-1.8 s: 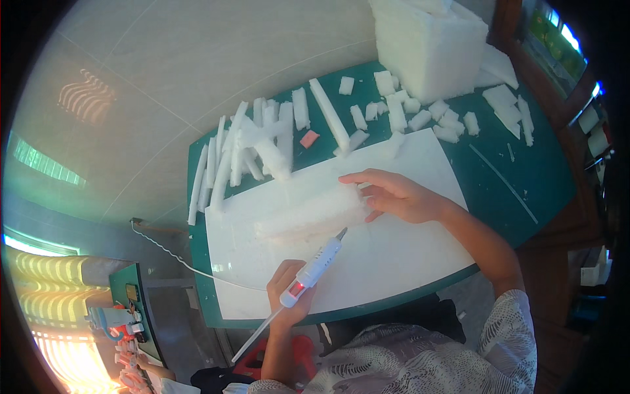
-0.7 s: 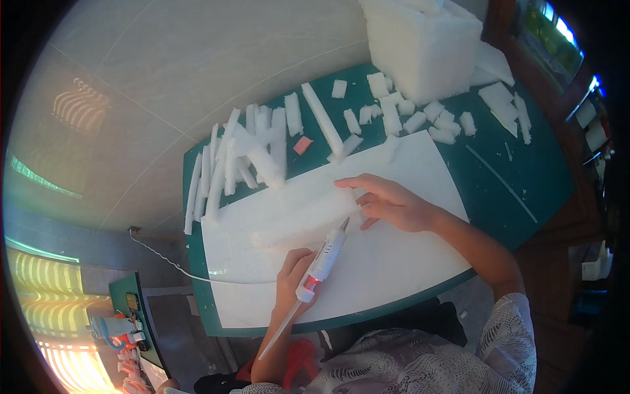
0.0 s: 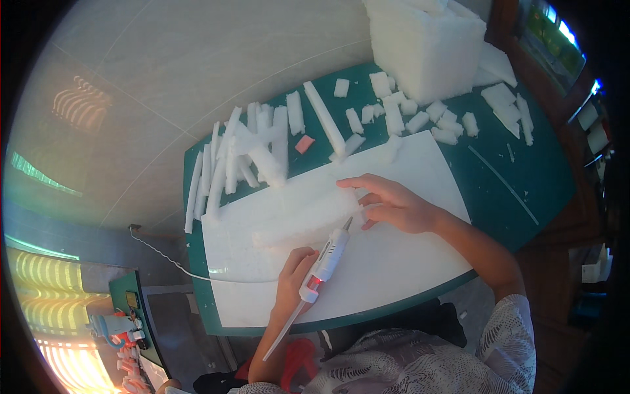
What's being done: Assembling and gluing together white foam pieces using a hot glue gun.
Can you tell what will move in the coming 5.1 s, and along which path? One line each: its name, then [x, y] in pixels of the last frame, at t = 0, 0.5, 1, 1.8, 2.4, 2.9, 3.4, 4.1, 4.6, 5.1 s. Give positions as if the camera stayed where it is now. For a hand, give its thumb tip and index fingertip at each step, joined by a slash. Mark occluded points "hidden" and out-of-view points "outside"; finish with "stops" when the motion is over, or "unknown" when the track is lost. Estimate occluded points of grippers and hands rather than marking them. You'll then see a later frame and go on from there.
right hand: [368, 213]/[339, 186] [371, 217]/[340, 185] [370, 227]/[339, 186] stops

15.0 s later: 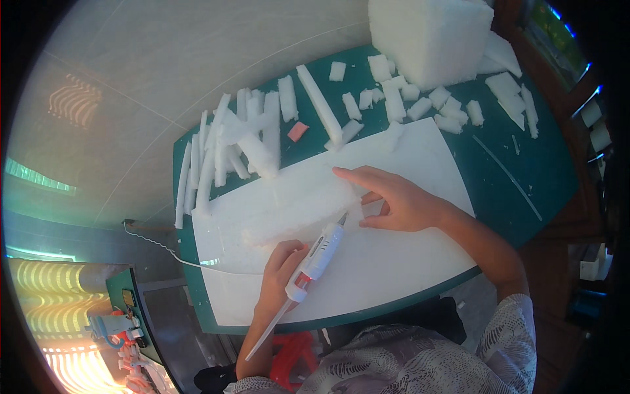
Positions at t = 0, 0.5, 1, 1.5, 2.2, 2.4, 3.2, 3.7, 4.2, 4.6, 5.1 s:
white hot glue gun: [316, 259] [317, 258] [317, 258] [320, 256] [320, 261] [312, 263] [321, 258] [313, 274] [318, 265] [319, 261] [318, 259]
left hand: [309, 269]/[307, 253] [310, 269]/[309, 252] [311, 269]/[309, 253] [313, 268]/[311, 249] [311, 271]/[311, 252] [306, 272]/[305, 257] [311, 268]/[310, 251] [310, 282]/[304, 262] [315, 276]/[310, 256] stops

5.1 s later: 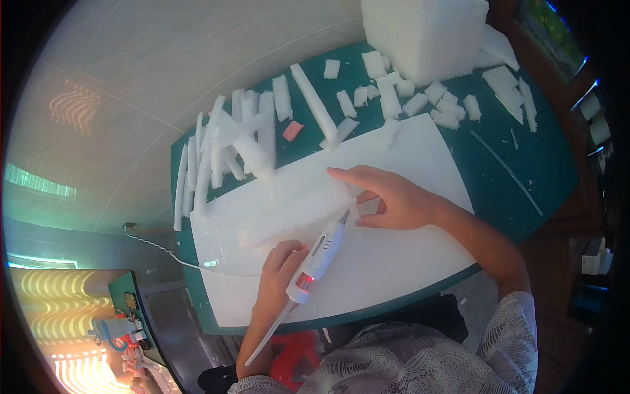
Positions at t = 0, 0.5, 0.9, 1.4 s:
right hand: [359, 223]/[327, 172] [360, 222]/[329, 183] [361, 223]/[329, 183] [360, 221]/[339, 200]

